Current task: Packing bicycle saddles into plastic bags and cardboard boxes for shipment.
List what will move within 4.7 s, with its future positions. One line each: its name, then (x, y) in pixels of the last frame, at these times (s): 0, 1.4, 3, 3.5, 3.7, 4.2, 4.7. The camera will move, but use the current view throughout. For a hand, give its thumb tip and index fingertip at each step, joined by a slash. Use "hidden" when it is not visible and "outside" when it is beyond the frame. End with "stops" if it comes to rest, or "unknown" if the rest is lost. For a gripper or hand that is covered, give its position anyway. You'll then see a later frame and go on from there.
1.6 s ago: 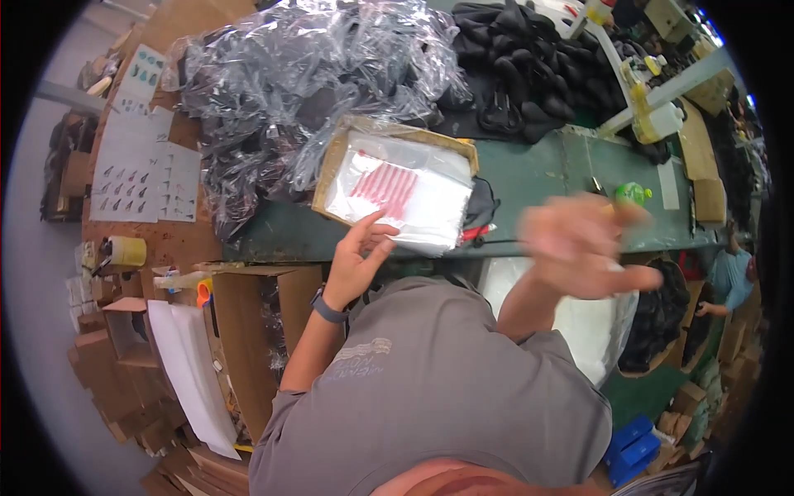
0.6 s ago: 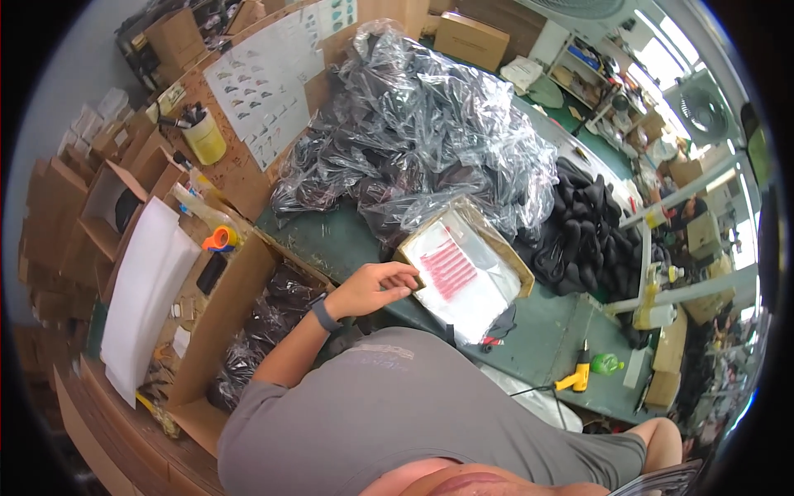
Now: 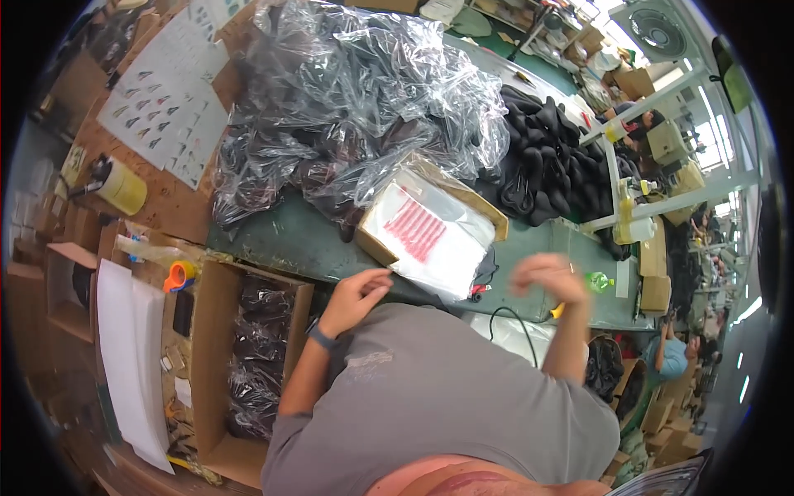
black bicycle saddle: hidden hidden hidden (503, 252) (505, 255) (517, 255) (525, 279)
clear plastic bag: hidden hidden hidden hidden hidden (444, 235) (424, 251)
left hand: (382, 292)/(386, 272) (355, 237)/(347, 238) unknown
right hand: (542, 295)/(528, 282) (494, 224)/(498, 218) (504, 241)/(517, 231) (501, 248)/(515, 240) (502, 250)/(516, 242) (526, 236)/(544, 226) (519, 287)/(517, 295)

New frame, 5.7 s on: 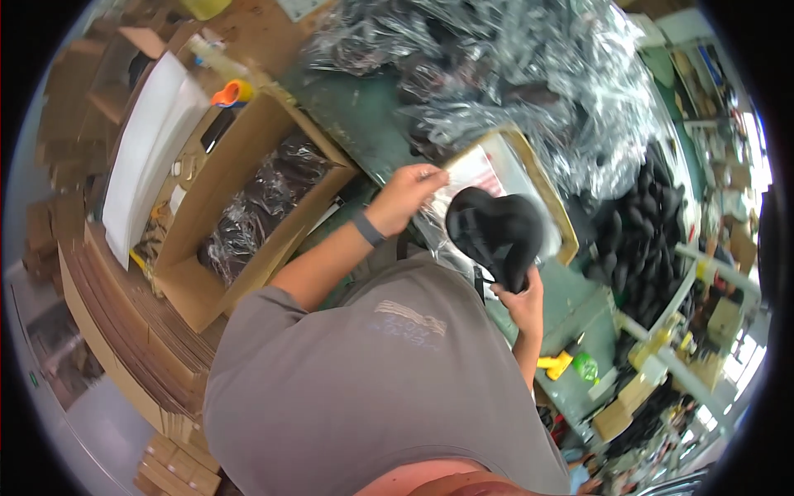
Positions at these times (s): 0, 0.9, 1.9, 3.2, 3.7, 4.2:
black bicycle saddle: (496, 233) (367, 110) (365, 93) (390, 102) (252, 157) (217, 273)
clear plastic bag: (459, 223) (367, 105) (366, 95) (389, 103) (264, 161) (223, 276)
white foam sheet: (149, 149) (149, 149) (149, 149) (181, 201) (183, 220) (183, 220)
bagged black saddle: hidden hidden hidden (348, 101) (350, 103) (365, 81)
left hand: (447, 175)/(449, 181) (382, 126)/(372, 126) (347, 116)/(343, 113) (249, 206)/(246, 197) (274, 183)/(266, 168) (228, 281)/(214, 285)
right hand: (496, 284)/(516, 245) (564, 42)/(601, 39) (382, 116)/(395, 83) (388, 125)/(411, 111) (350, 125)/(362, 99) (361, 108)/(366, 93)

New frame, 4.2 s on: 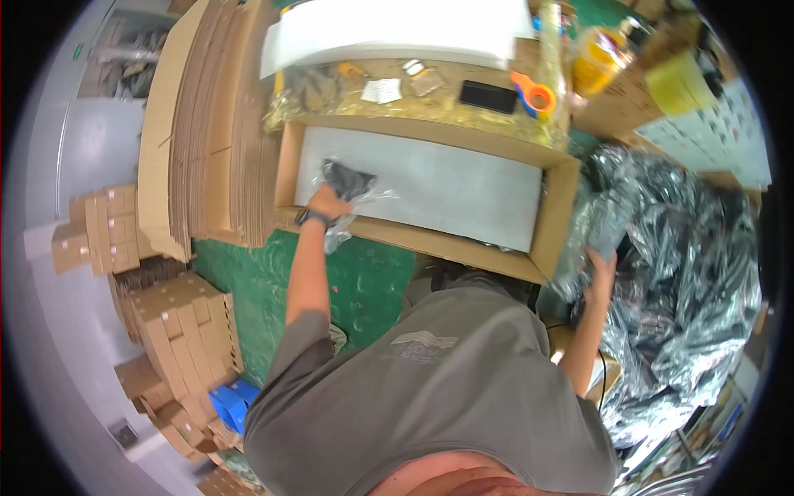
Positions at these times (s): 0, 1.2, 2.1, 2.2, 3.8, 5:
black bicycle saddle: (345, 181) (335, 153) (348, 165) stops
clear plastic bag: (347, 188) (336, 153) (345, 163) stops
bagged black saddle: (607, 226) (364, 161) (373, 171) stops
bagged black saddle: hidden hidden (624, 278) (640, 276) (405, 170) (408, 175)
left hand: (353, 207)/(333, 189) (366, 167)/(363, 138) (588, 295)/(600, 280) (584, 296)/(597, 268) (390, 172)/(393, 152) (565, 269)/(575, 260)
right hand: (592, 255)/(602, 243) (470, 216)/(481, 200) (614, 290)/(644, 272) (626, 298)/(661, 286) (442, 212)/(447, 202) (666, 352)/(679, 384)

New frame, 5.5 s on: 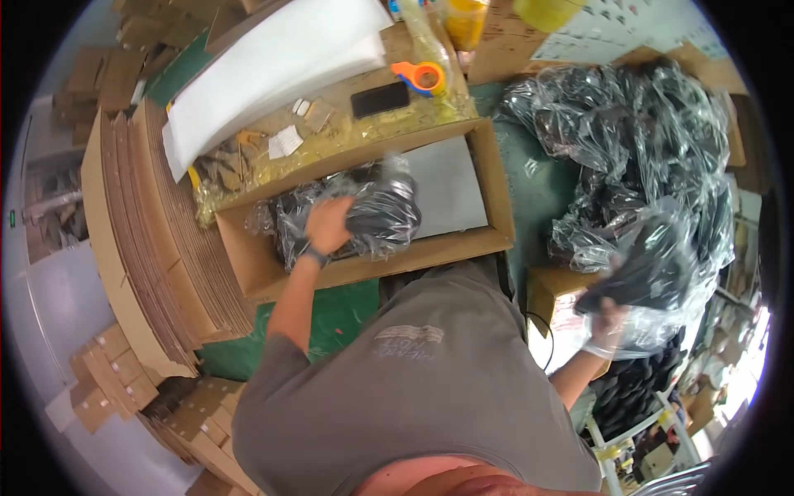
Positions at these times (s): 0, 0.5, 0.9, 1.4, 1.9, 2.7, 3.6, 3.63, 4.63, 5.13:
bagged black saddle: (377, 211) (415, 189) (402, 193) (402, 193) (402, 193) (402, 193) (402, 193) (402, 193) hidden hidden
bagged black saddle: (645, 270) (454, 183) (458, 184) (458, 184) (429, 175) (395, 189) (419, 195) (419, 195) hidden hidden
bagged black saddle: hidden hidden (665, 175) (701, 212) (460, 215) (446, 182) (440, 182) (440, 182) hidden hidden
long cardboard shipping box: (366, 208) (366, 208) (366, 208) (366, 208) (366, 208) (366, 208) (353, 221) (340, 222) (357, 213) (370, 212)
left hand: (356, 225)/(353, 203) (402, 191)/(403, 177) (378, 244)/(365, 215) (436, 228)/(433, 205) (429, 220)/(438, 203) (412, 216)/(402, 191) (242, 227)/(228, 232) (242, 230)/(242, 237) (317, 236)/(288, 223) (340, 221)/(325, 181)
right hand: (606, 300)/(619, 265) (447, 211)/(443, 212) (635, 179)/(646, 173) (678, 219)/(687, 213) (491, 199)/(481, 189) (439, 190)/(445, 160) (436, 180)/(466, 158) (433, 183)/(463, 159) (400, 202)/(399, 174) (424, 84)/(425, 69)

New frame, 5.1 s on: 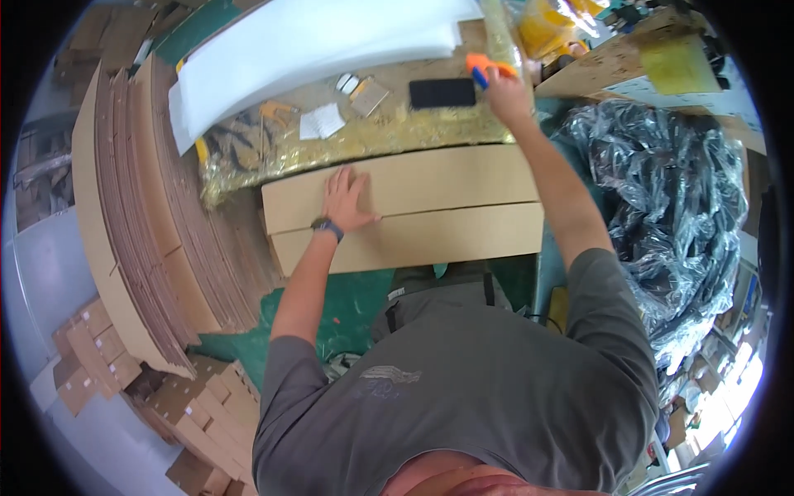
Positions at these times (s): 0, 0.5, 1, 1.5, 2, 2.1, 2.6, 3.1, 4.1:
long cardboard shipping box: (403, 211) (400, 240) (401, 220) (408, 213) (375, 228) (380, 239) (369, 235) stops
orange and blue tape dispenser: (489, 71) (402, 173) (420, 307) (516, 269) (488, 301) (434, 324) (282, 274) (301, 255) (515, 216)
left hand: (374, 220)/(361, 173) (386, 253)/(371, 202) (380, 229)/(362, 175) (368, 237)/(355, 215) (373, 262)/(350, 247) (367, 298)/(368, 278) (233, 260)/(238, 247) (258, 230)/(252, 234) (423, 230)/(394, 215)
right hand: (489, 86)/(493, 70) (387, 154)/(406, 148) (422, 309)/(431, 296) (502, 254)/(528, 241) (477, 315)/(478, 296) (445, 342)/(440, 323) (307, 281)/(290, 268) (321, 268)/(311, 253) (514, 228)/(519, 203)

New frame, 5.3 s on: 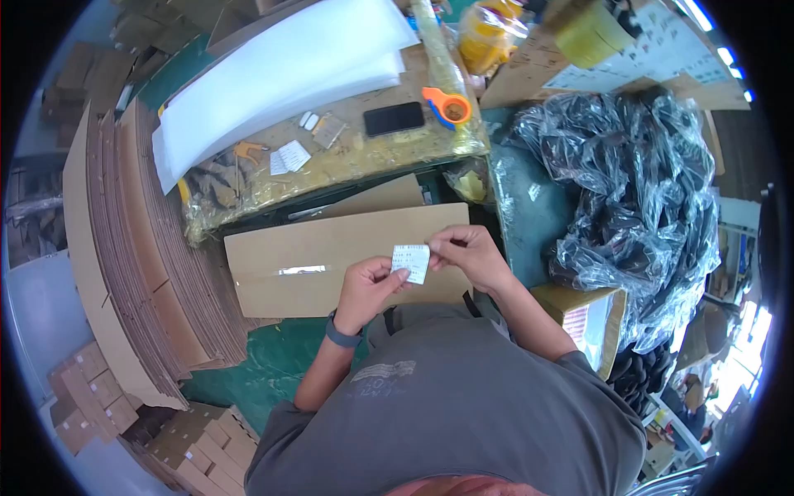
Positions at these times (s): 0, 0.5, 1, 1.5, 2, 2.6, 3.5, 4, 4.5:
long cardboard shipping box: (347, 263) (347, 263) (347, 263) (347, 263) (347, 263) (352, 256) (348, 248) (363, 279) (283, 368)
small white label: (411, 263) (475, 280) (472, 262) (478, 283) (402, 281) (459, 219) hidden hidden hidden
yellow label backing paper: hidden hidden (472, 262) (479, 283) (465, 185) hidden hidden hidden hidden
left hand: (404, 271)/(407, 266) (470, 288)/(469, 285) (460, 272)/(456, 269) (472, 291)/(475, 290) (400, 294)/(399, 289) (432, 250)/(435, 226) (232, 252)/(229, 266) (265, 383)/(279, 384) (274, 452)/(287, 449)
right hand: (434, 246)/(427, 246) (498, 272)/(491, 272) (473, 281)/(479, 285) (490, 295)/(496, 292) (465, 201)/(468, 193) (459, 225)/(453, 228) (450, 223)/(464, 236) (448, 159)/(430, 173) (171, 329)/(180, 327)

